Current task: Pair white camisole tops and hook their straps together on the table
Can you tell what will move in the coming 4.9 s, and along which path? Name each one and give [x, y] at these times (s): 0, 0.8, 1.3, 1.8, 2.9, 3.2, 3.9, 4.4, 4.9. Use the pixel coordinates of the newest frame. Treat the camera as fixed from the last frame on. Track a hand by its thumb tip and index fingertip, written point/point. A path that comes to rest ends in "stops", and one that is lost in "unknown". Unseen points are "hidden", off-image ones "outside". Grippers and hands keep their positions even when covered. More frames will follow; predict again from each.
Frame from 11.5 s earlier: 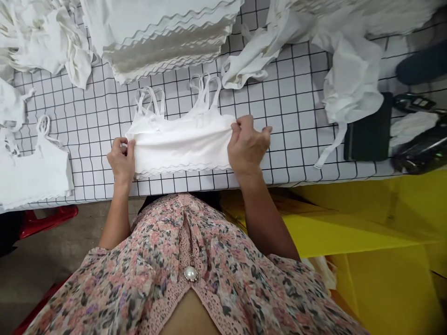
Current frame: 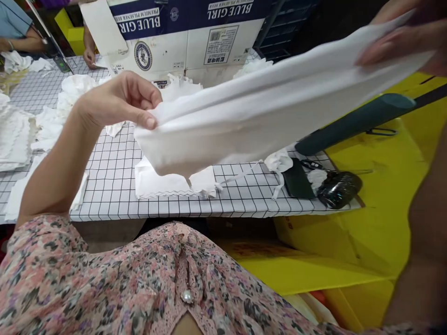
white camisole top: [251, 116] [193, 152] [178, 160] [178, 176] [177, 180] stops

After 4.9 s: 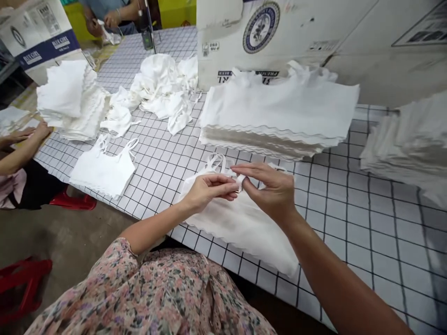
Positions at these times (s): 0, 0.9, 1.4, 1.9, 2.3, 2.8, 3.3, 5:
white camisole top: [237, 221] [238, 228] [239, 232] [241, 232] [241, 234] [244, 225] [240, 221] [256, 242]
left hand: [241, 187]/[235, 186] [215, 200]/[209, 194] [221, 199]/[214, 199] [221, 199]/[214, 199] [221, 199]/[213, 200] [218, 201]/[211, 200] [213, 196]/[209, 184] unknown
right hand: [244, 177]/[230, 174] [226, 190]/[225, 194] [219, 191]/[222, 196] [218, 191]/[223, 198] [215, 192]/[215, 197] [232, 182]/[227, 168] [221, 170]/[216, 167] unknown

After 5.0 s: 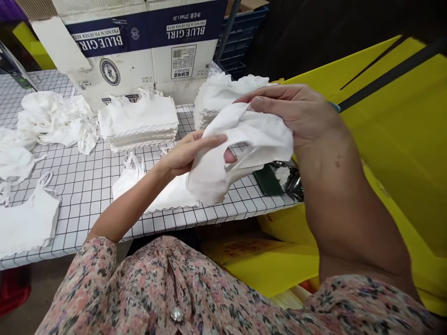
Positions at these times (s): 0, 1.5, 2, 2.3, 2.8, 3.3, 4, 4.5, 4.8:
white camisole top: [237, 147] [225, 123] [165, 124] [155, 102] [159, 185] [162, 193] stops
left hand: [230, 135]/[233, 147] [181, 127]/[173, 125] [95, 96]/[84, 114] [78, 101]/[71, 94] [116, 199]/[121, 201] [121, 213]/[136, 205] [134, 172]/[134, 172] stops

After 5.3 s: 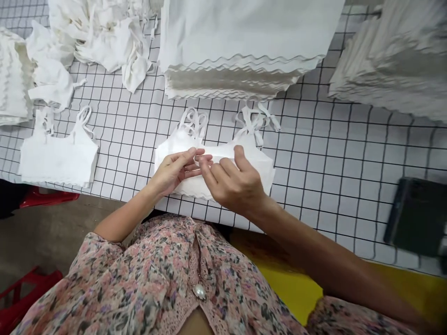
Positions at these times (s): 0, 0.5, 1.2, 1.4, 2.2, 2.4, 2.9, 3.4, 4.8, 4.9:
white camisole top: [213, 163] [217, 168] [215, 182] [215, 179] [216, 179] [213, 178] [214, 175] [215, 176] [212, 180] [212, 181]
left hand: [199, 147]/[205, 157] [202, 155]/[203, 156] [198, 119]/[205, 125] [200, 121]/[204, 127] [199, 104]/[204, 113] [197, 117]/[201, 136] [207, 144]/[199, 149] [192, 160]/[183, 153] [195, 159]/[189, 163] [195, 159]/[189, 163]
right hand: [206, 169]/[193, 167] [199, 193]/[193, 183] [193, 164]/[199, 159] [184, 156]/[189, 153] [188, 160]/[193, 163] [199, 141]/[200, 145] [200, 140]/[204, 128] [197, 144]/[196, 146] [189, 158]/[190, 160] [190, 157]/[191, 160]

